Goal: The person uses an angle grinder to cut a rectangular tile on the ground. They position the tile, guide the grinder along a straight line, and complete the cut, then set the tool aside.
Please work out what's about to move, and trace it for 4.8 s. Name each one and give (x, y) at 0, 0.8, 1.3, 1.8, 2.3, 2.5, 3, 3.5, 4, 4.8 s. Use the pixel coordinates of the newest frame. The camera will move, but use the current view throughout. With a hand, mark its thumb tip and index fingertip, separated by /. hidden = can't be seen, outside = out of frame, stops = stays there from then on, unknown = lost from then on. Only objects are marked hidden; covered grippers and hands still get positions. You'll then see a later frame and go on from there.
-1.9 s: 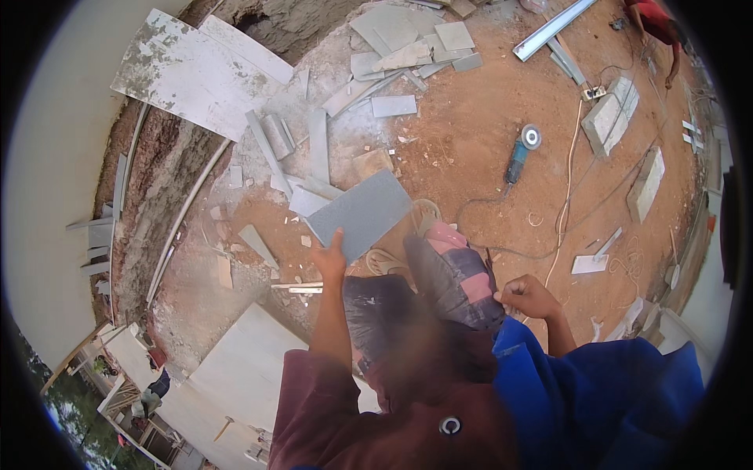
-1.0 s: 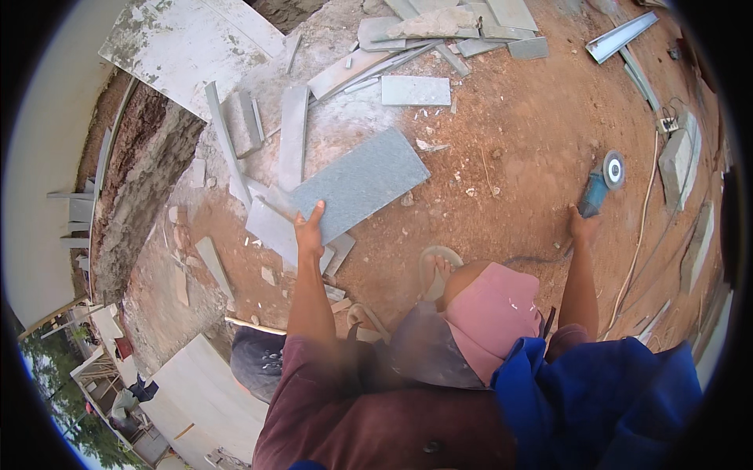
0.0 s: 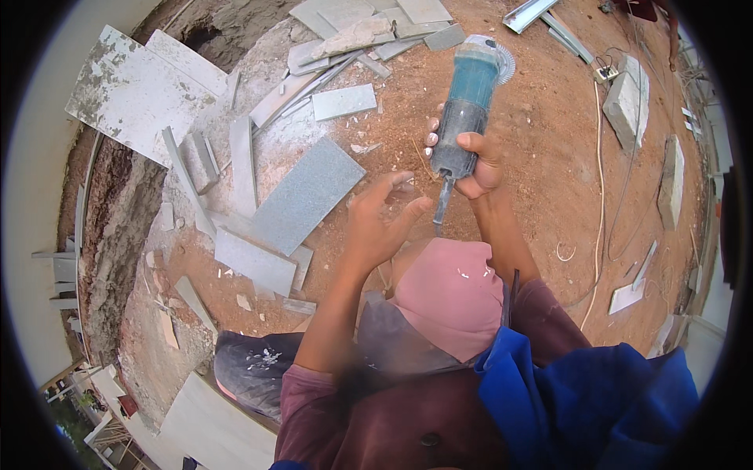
teal angle grinder: (471, 103) (429, 157) (422, 160) (392, 177) (373, 188) (374, 183) (325, 170) (324, 169) stops
left hand: (422, 198)/(406, 176) (420, 215)/(419, 228) (417, 220)/(415, 232) (405, 192)/(396, 187) (401, 197)/(387, 194) (395, 194)/(374, 190) (321, 204)/(291, 186) (321, 202)/(303, 177) stops
right hand: (462, 137)/(439, 106) (408, 197)/(417, 178) (404, 199)/(411, 184) (400, 226)/(401, 197) (389, 230)/(401, 201) (383, 222)/(394, 197) (353, 206)/(359, 186) (350, 202)/(358, 182) (347, 201)/(358, 178) (347, 200)/(360, 176)

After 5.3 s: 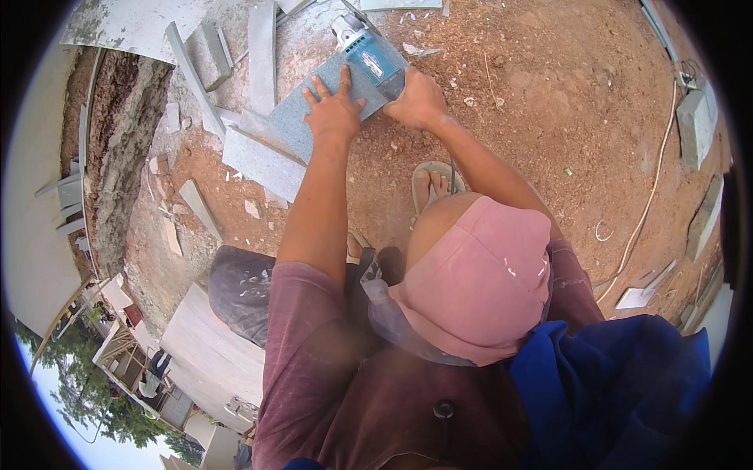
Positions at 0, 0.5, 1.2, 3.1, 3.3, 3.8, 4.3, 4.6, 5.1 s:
teal angle grinder: (373, 60) (372, 59) (373, 59) (382, 69) (384, 71) (388, 77) (392, 81) (394, 85) (398, 89)
right hand: (391, 106)/(410, 84) (391, 106)/(410, 82) (391, 104)/(408, 84) (406, 115)/(418, 96) (403, 119)/(420, 96) (409, 124)/(424, 104) (415, 129)/(428, 109) (417, 132)/(430, 110) (422, 138)/(434, 117)

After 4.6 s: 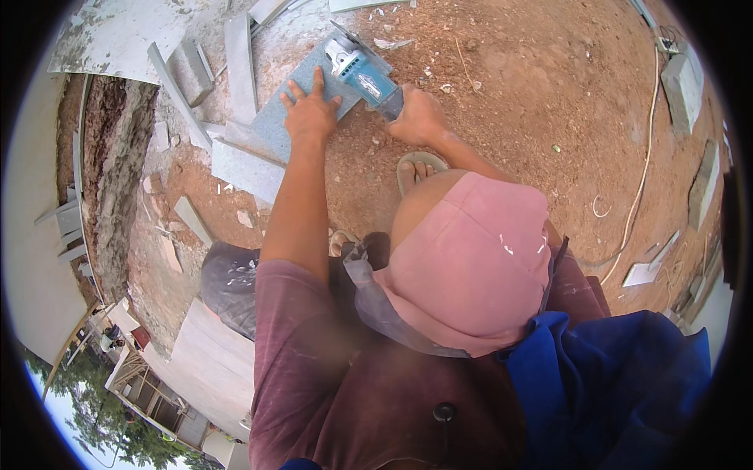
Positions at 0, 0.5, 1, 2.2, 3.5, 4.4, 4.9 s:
teal angle grinder: (367, 81) (371, 85) (375, 88) (384, 100) (391, 111) (391, 113) (363, 86)
right hand: (394, 125)/(406, 102) (399, 129)/(409, 107) (400, 134)/(413, 111) (409, 148)/(421, 123) (413, 160)/(426, 136) (415, 159)/(423, 137) (393, 128)/(400, 108)

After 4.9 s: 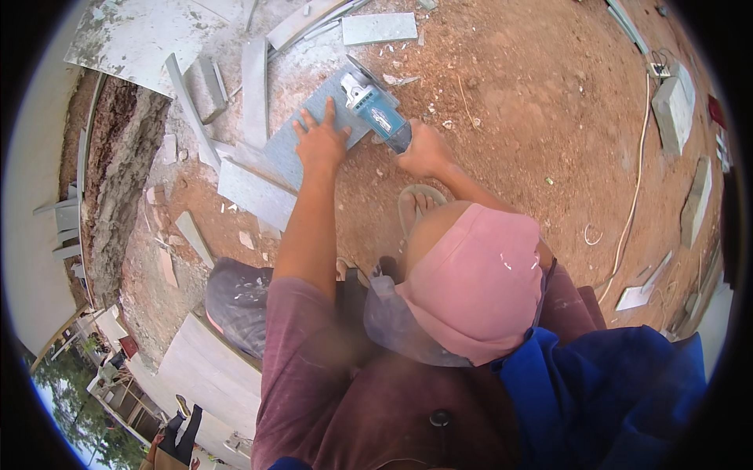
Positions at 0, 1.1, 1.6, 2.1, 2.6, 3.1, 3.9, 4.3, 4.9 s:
teal angle grinder: (378, 113) (358, 97) (402, 144) (363, 101) (344, 89) stops
right hand: (405, 156)/(411, 136) (382, 139)/(392, 121) (416, 194)/(435, 170) (392, 145)/(400, 125) (373, 128)/(383, 110) (374, 127)/(384, 111) (365, 123)/(376, 111) stops

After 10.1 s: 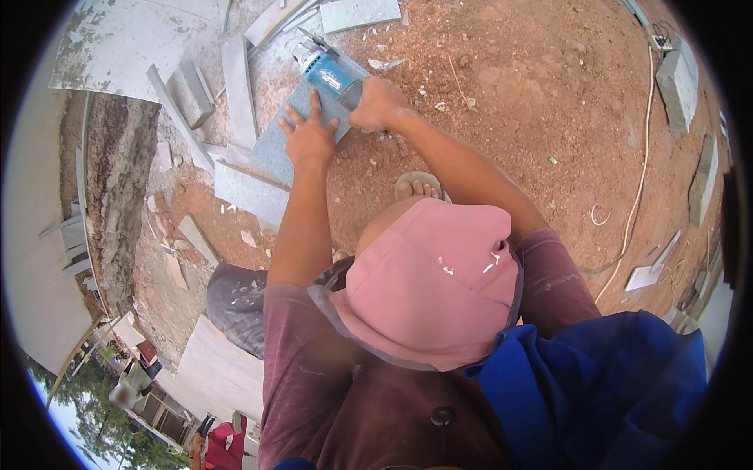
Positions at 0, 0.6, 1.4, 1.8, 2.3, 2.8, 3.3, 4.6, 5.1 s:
right hand: (357, 117)/(369, 103) (365, 123)/(376, 110) (362, 119)/(373, 106) (363, 119)/(374, 107) (363, 122)/(375, 108) (368, 127)/(380, 114) stops

